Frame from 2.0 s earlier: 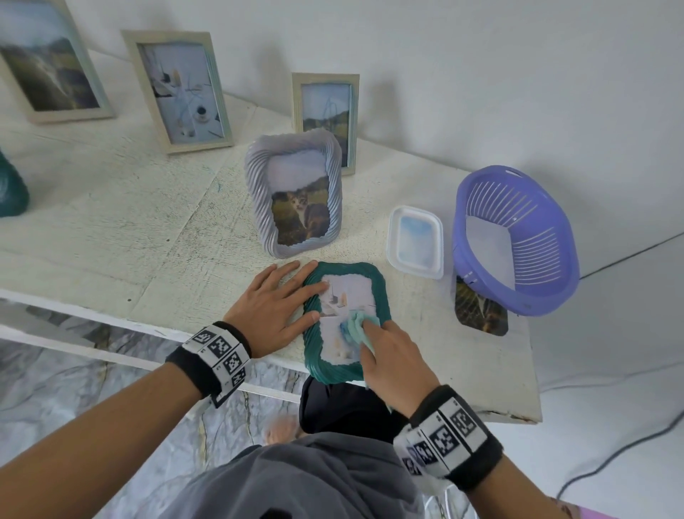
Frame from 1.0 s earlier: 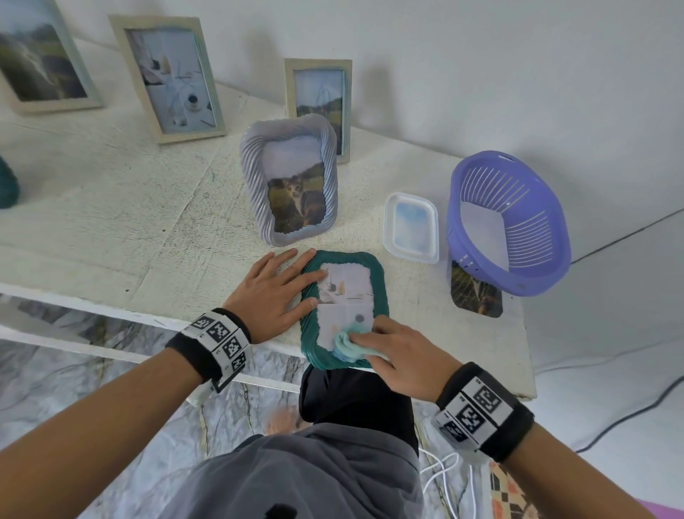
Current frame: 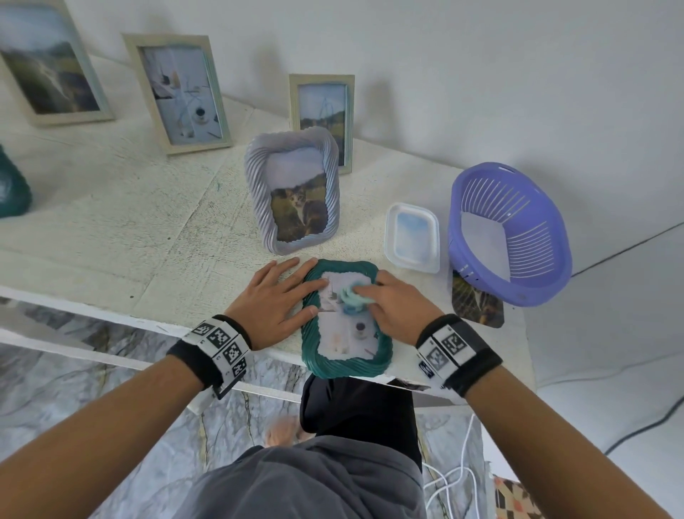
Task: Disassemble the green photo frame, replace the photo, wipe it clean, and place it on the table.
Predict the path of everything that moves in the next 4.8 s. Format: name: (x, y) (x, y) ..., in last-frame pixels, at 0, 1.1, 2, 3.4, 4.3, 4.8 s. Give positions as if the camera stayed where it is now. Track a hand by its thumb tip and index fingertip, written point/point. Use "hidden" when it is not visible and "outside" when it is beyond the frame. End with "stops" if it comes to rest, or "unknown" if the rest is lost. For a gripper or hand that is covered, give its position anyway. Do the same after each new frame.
green woven photo frame: (346, 318) (343, 320) (343, 320) (331, 286) (325, 308) (164, 235)
light teal cloth: (353, 300) (361, 299) (410, 220) (413, 240) stops
left hand: (316, 307)/(326, 279) (314, 307)/(324, 281) (313, 306)/(324, 280) (344, 285)/(339, 248) (247, 225)/(305, 241) (52, 168)/(134, 189)
right hand: (371, 301)/(349, 286) (370, 303)/(351, 291) (385, 245)/(411, 221) (352, 301)/(358, 284) (388, 251)/(347, 253) (229, 180)/(224, 209)

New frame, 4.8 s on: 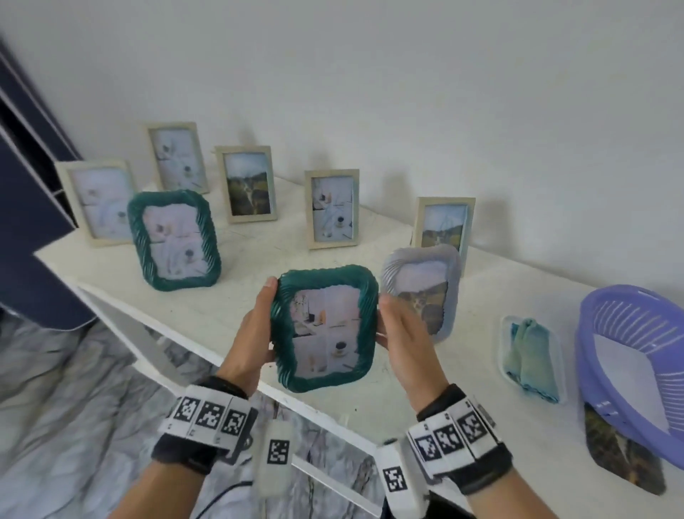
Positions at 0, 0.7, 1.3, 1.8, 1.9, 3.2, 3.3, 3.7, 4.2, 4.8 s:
green woven photo frame: (325, 327) (301, 265) stops
green woven photo frame: (174, 240) (174, 240) (174, 240) (175, 240) (176, 240) (433, 398) (456, 412) (489, 436) (463, 416) (457, 434)
brown cardboard frame backing: hidden hidden hidden hidden hidden hidden hidden hidden (467, 421) (460, 435)
coffee still-life photo print: (174, 241) (174, 241) (174, 241) (181, 244) (182, 245) (428, 390) (444, 396) (474, 409) hidden hidden
left hand: (270, 273)/(305, 286) (259, 226)/(280, 253) (217, 256)/(241, 266) (134, 242)/(116, 236) (141, 242)/(122, 235) (445, 426)/(391, 346) (492, 459)/(431, 356) (534, 497)/(466, 375) (433, 402)/(425, 395) (454, 415)/(424, 379)
right hand: (384, 292)/(367, 309) (327, 256)/(327, 245) (307, 276)/(312, 263) (202, 253)/(219, 234) (200, 253)/(210, 243) (487, 408)/(473, 393) (501, 427)/(473, 399) (536, 404)/(484, 395) (525, 433)/(522, 431) (513, 424)/(512, 409)

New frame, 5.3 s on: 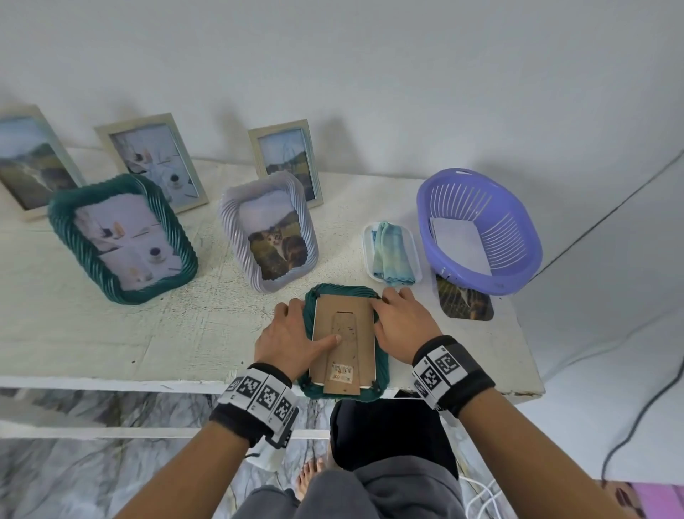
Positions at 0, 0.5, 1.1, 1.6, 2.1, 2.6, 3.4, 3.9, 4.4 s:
brown cardboard frame backing: (343, 342) (343, 342) (343, 341) (343, 341) (343, 341) (344, 341) (342, 343) (340, 338) (382, 332)
left hand: (339, 335)/(305, 306) (339, 334)/(305, 300) (340, 330)/(321, 290) (340, 328)/(316, 293) (335, 353)/(300, 299) (334, 354)/(300, 304) (310, 373)/(301, 315) (305, 371)/(309, 334) (305, 369)/(308, 334)
right hand: (379, 318)/(375, 309) (353, 342)/(354, 306) (350, 344)/(353, 312) (349, 345)/(353, 310) (381, 356)/(361, 341) (394, 379)/(380, 386) (365, 379)/(353, 365) (321, 371)/(347, 338) (400, 342)/(392, 322)

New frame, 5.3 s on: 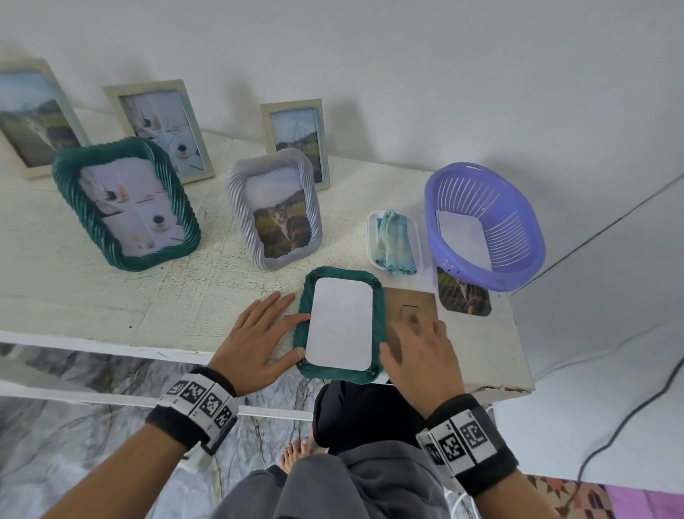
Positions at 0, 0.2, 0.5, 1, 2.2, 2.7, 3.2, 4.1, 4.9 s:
coffee still-life photo print: (340, 323) (340, 323) (340, 322) (342, 311) (454, 320) (468, 314) (472, 300) (464, 298) (464, 298)
purple plastic basket: (485, 227) (485, 227) (485, 227) (485, 227) (485, 227) (485, 227) (493, 213) (486, 228) (485, 228)
left hand: (303, 348)/(308, 314) (303, 348)/(307, 314) (302, 347)/(306, 313) (303, 345)/(307, 312) (306, 342)/(302, 302) (443, 277)/(439, 253) (472, 245)/(455, 239) (462, 275)/(450, 254) (473, 275)/(459, 253)
right hand: (383, 347)/(391, 333) (336, 364)/(344, 344) (333, 361)/(345, 355) (345, 352)/(343, 353) (484, 352)/(472, 332) (491, 351)/(481, 337) (496, 332)/(481, 326) (561, 269)/(553, 268) (455, 223)/(455, 206)

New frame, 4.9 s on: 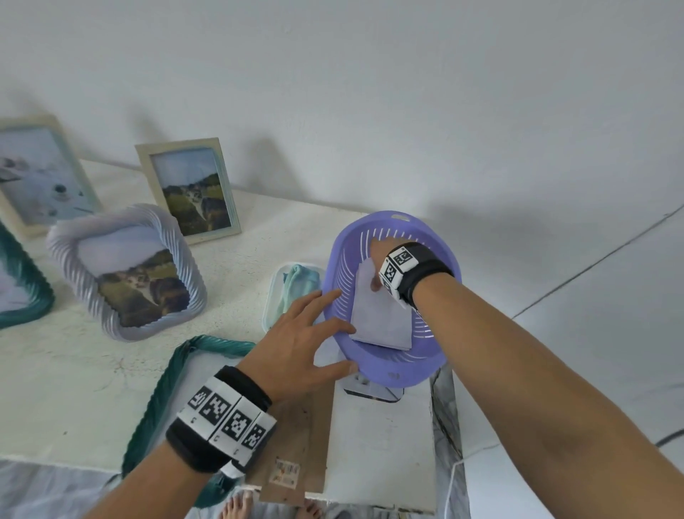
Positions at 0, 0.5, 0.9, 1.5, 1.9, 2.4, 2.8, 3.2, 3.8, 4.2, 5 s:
green woven photo frame: (187, 407) (187, 407) (187, 407) (201, 416) stops
brown cardboard frame backing: (296, 441) (296, 441) (296, 441) (296, 441) (296, 441) (296, 441) (296, 441) (284, 425) (212, 433) (187, 423) (182, 422)
white-backed rounded photo print: (382, 307) (362, 260) (168, 358) (100, 448) (64, 460) (25, 481) outside outside outside outside hidden
left hand: (356, 366)/(355, 330) (306, 285)/(307, 259) (186, 338)/(195, 325) (144, 417)/(164, 388) (149, 426)/(164, 400) (149, 424)/(164, 401) (147, 425)/(162, 403) (146, 425)/(164, 398) (147, 428)/(165, 395) (148, 429)/(167, 394) (146, 421)/(170, 393)
right hand: (378, 279)/(381, 259) (393, 199)/(384, 188) (288, 320)/(295, 309) (239, 416)/(233, 415) (226, 414)/(229, 406) (225, 416)/(230, 424) (223, 412)/(224, 423) (270, 427)/(312, 424) (196, 425)/(247, 410) (170, 417)/(225, 393) (160, 421)/(221, 386)

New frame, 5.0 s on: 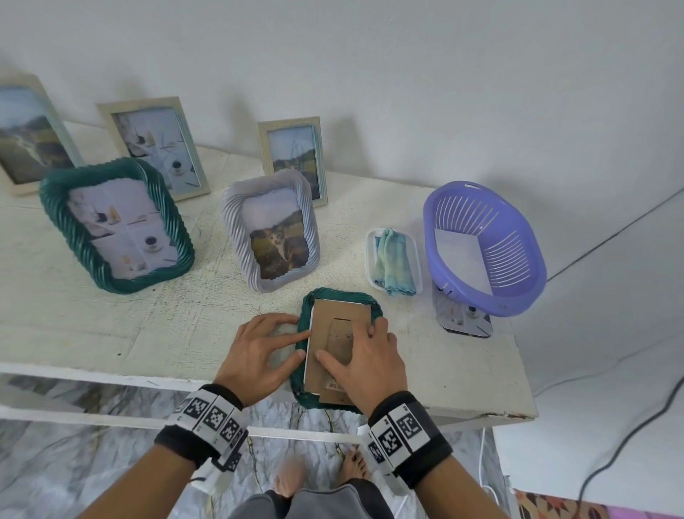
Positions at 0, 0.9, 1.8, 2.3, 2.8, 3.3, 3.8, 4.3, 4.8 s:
left hand: (301, 352)/(310, 332) (302, 347)/(311, 333) (328, 380)/(319, 350) (329, 379)/(319, 350) (315, 364)/(321, 347) (294, 400)/(299, 387) (310, 411)/(305, 387) (321, 388)/(307, 382) (305, 399)/(308, 390)
right hand: (318, 349)/(353, 324) (321, 350)/(354, 328) (370, 410)/(378, 403) (373, 401)/(372, 402) (335, 414)/(339, 386) stops

